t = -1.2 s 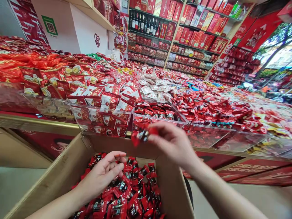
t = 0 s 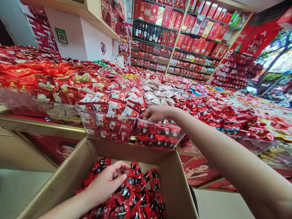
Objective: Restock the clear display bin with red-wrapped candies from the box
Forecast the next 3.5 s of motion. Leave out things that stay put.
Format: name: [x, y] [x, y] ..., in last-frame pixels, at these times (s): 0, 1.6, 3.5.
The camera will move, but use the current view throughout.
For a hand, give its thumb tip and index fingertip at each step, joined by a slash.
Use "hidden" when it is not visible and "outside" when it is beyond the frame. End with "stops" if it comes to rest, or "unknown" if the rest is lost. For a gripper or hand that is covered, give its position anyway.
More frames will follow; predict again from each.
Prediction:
left hand: [127, 173]/[130, 170] [126, 183]/[129, 183] [109, 192]/[114, 185]
right hand: [146, 127]/[146, 126] [150, 118]/[152, 117] [141, 189]/[138, 185]

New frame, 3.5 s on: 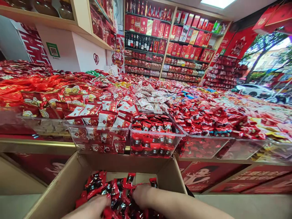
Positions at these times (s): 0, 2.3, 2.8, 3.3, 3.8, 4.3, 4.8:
red and black wrapped candy: hidden [139, 122] [147, 121] [145, 124] hidden hidden hidden
red and black wrapped candy: hidden [111, 194] [111, 194] [111, 194] [104, 175] [117, 178] [117, 177]
left hand: [104, 217]/[110, 207] [122, 196]/[122, 196] unknown
right hand: [141, 208]/[138, 203] [141, 123]/[141, 123] [150, 120]/[149, 120] [145, 125]/[145, 123] [133, 183]/[132, 169] [135, 186]/[138, 183] [135, 189]/[135, 181]

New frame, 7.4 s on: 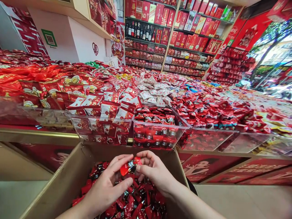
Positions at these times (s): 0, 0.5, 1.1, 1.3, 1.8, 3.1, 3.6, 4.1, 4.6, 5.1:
red and black wrapped candy: [130, 166] [131, 170] [163, 108] [145, 107] [139, 118] hidden hidden hidden hidden hidden
left hand: [130, 172]/[132, 155] [131, 174]/[130, 158] [128, 173]/[129, 163] stops
right hand: [136, 167]/[138, 157] [137, 174]/[137, 160] [169, 114]/[164, 110] [152, 110]/[153, 110] [147, 124]/[142, 125] [154, 172]/[146, 176] [137, 202]/[132, 186] [137, 190]/[134, 185] [147, 155]/[149, 155] [146, 158]/[145, 158]

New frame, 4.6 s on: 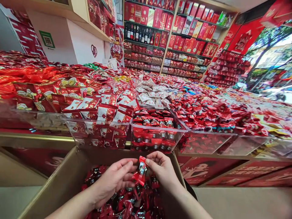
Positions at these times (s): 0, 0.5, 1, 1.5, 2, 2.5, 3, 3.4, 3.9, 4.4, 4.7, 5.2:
red and black wrapped candy: [141, 170] [137, 170] [138, 167] [138, 170] [168, 137] [148, 120] [147, 120] hidden hidden hidden hidden hidden
left hand: [136, 166]/[140, 163] [138, 175]/[142, 163] [139, 171]/[138, 161] [138, 172]/[136, 159] [135, 171]/[139, 166] [139, 178]/[141, 170] [138, 182]/[142, 174] [139, 184]/[142, 177] [139, 188]/[143, 181] [140, 194]/[144, 188] [140, 193]/[143, 190] [139, 194]/[142, 191]
right hand: [145, 159]/[147, 160] [144, 162]/[143, 163] [144, 172]/[146, 161] [142, 177]/[143, 171] [172, 139]/[169, 135] [150, 120]/[152, 119] [153, 126]/[152, 125] [151, 127]/[148, 126] [149, 128]/[149, 127] [157, 129]/[155, 128] [159, 132]/[159, 129] [151, 128]/[148, 128]

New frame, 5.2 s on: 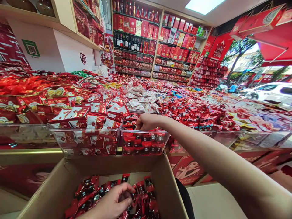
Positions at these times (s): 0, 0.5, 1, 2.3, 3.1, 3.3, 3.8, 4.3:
left hand: [132, 200]/[135, 197] [131, 203]/[135, 201] [131, 204]/[135, 203] [131, 205]/[135, 204] [132, 206]/[135, 204] [132, 206]/[135, 205] stops
right hand: [141, 133]/[138, 133] [140, 131]/[137, 132] [143, 135]/[141, 132] [147, 136]/[147, 133] [141, 136]/[139, 135] [140, 134]/[139, 133] [140, 133]/[138, 132] [139, 142]/[138, 135]

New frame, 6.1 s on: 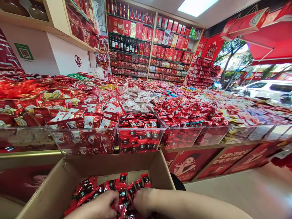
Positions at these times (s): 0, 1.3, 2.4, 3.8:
red and black wrapped candy: hidden [131, 174] [131, 175] [123, 125]
left hand: [112, 215]/[118, 210] [128, 176]/[128, 173] [126, 170]/[127, 172] [124, 172]/[124, 177]
right hand: [137, 215]/[137, 211] [134, 171]/[136, 169] [130, 182]/[133, 172] [125, 127]/[126, 126]

